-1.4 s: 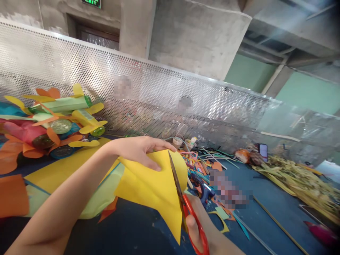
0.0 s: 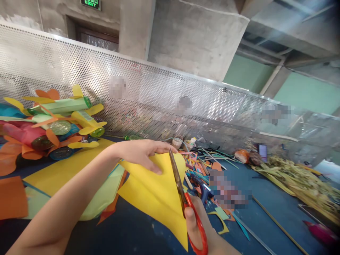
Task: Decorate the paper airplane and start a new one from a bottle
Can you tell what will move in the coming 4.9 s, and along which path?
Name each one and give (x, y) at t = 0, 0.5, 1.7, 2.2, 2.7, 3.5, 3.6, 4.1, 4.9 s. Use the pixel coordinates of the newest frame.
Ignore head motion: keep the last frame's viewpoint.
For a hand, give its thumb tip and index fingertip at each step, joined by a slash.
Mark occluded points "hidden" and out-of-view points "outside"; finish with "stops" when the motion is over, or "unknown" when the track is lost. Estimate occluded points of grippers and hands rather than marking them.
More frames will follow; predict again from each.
yellow paper sheet: (155, 191) (151, 187) (151, 157) (143, 152) (134, 204) (139, 187) (137, 188) (137, 193) (135, 192)
red and yellow scissors: (185, 200) (195, 175) (188, 177) (176, 187) (185, 190) stops
left hand: (163, 176)/(181, 154) (154, 166)/(174, 146) (152, 132)/(152, 129) (144, 123)/(146, 123) (166, 167)/(165, 162) (132, 217)/(142, 208) (132, 213)/(141, 209) (113, 217)/(110, 216) (107, 207)/(107, 196)
right hand: (185, 207)/(164, 200) (179, 181)/(180, 173) (182, 175)/(187, 174) (179, 190)/(184, 191) (163, 230)/(162, 197) (159, 217)/(159, 209) (156, 226)/(158, 208) (160, 211)/(161, 213) (158, 201)/(165, 195)

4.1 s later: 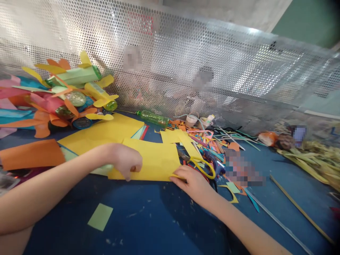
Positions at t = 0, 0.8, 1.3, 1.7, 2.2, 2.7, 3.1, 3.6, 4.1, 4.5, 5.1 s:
left hand: (129, 177)/(127, 175) (124, 168)/(123, 160) (156, 181)/(167, 170) (171, 218)/(166, 178) (171, 216)/(166, 179) (171, 217)/(165, 179) (169, 217)/(158, 180) (164, 220)/(145, 180) (162, 212)/(131, 193) (158, 202)/(133, 191) (119, 177)/(116, 175)
right hand: (171, 177)/(172, 179) (169, 170)/(176, 166) (170, 169)/(175, 165) (169, 170)/(176, 165) (169, 170)/(176, 164) (169, 169)/(175, 165) (170, 169)/(174, 166) (170, 169)/(174, 167) (169, 169)/(175, 168) stops

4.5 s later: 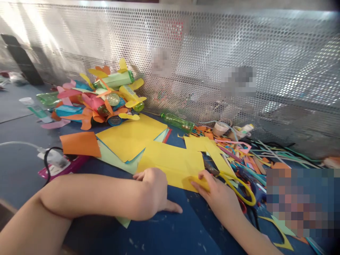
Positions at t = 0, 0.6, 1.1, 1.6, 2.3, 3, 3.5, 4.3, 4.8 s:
yellow paper sheet: (173, 164) (171, 167) (171, 166) (183, 167) (185, 168) (182, 167) (180, 166) (174, 166) (187, 151)
left hand: (181, 214)/(154, 194) (144, 177)/(142, 175) (135, 177)/(140, 169) (171, 178)/(167, 176) (171, 180)/(169, 176) (165, 180)/(168, 176) (153, 175)/(163, 171) (154, 171)/(161, 162) (184, 121)/(184, 128)
right hand: (195, 179)/(200, 181) (196, 181)/(200, 182) (196, 182)/(199, 182) (197, 182)/(196, 180) (202, 205)/(203, 198) (201, 193)/(199, 194) (196, 195)/(187, 189) (196, 189)/(192, 174) (216, 182)/(215, 178)

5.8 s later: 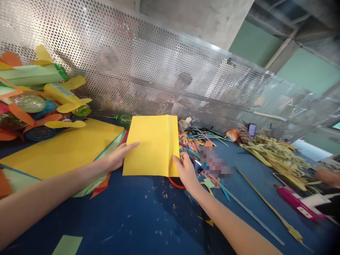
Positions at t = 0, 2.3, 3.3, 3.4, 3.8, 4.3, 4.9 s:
yellow paper sheet: (152, 146) (130, 115) (138, 119) stops
red and yellow scissors: (177, 183) hidden (175, 166) stops
left hand: (137, 141)/(145, 143) (123, 125)/(123, 121) (129, 127)/(129, 125) stops

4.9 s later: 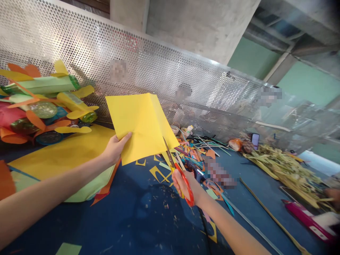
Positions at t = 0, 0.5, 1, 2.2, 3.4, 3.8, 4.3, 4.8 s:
yellow paper sheet: (141, 127) (138, 128) (139, 129) (146, 134) (146, 134) (146, 134) (142, 134) (153, 150)
red and yellow scissors: (177, 174) (177, 172) (177, 172) (179, 169) (181, 168) (181, 168) (179, 169) (199, 161)
left hand: (133, 134)/(133, 132) (133, 134)/(133, 132) (133, 134)/(133, 132) (138, 140)/(140, 138) (139, 139)/(141, 137) (139, 139)/(140, 137) (136, 138)/(137, 136) (143, 148)/(147, 150)
right hand: (173, 170)/(176, 184) (171, 170)/(180, 182) (170, 171)/(179, 180) (176, 169)/(172, 184) (175, 169)/(179, 181) (174, 169)/(179, 183) (176, 173)/(173, 184) (190, 153)/(182, 156)

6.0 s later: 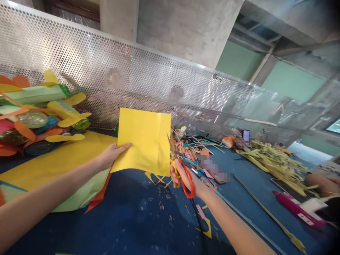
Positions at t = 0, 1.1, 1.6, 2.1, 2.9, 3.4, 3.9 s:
yellow paper sheet: (143, 142) (146, 142) (147, 142) (148, 143) (149, 145) stops
left hand: (132, 146)/(135, 146) (135, 148)/(137, 144) (136, 149)/(139, 146) (137, 150)/(139, 147) (138, 152)/(140, 148) (139, 152)/(140, 147) (124, 138)/(136, 141)

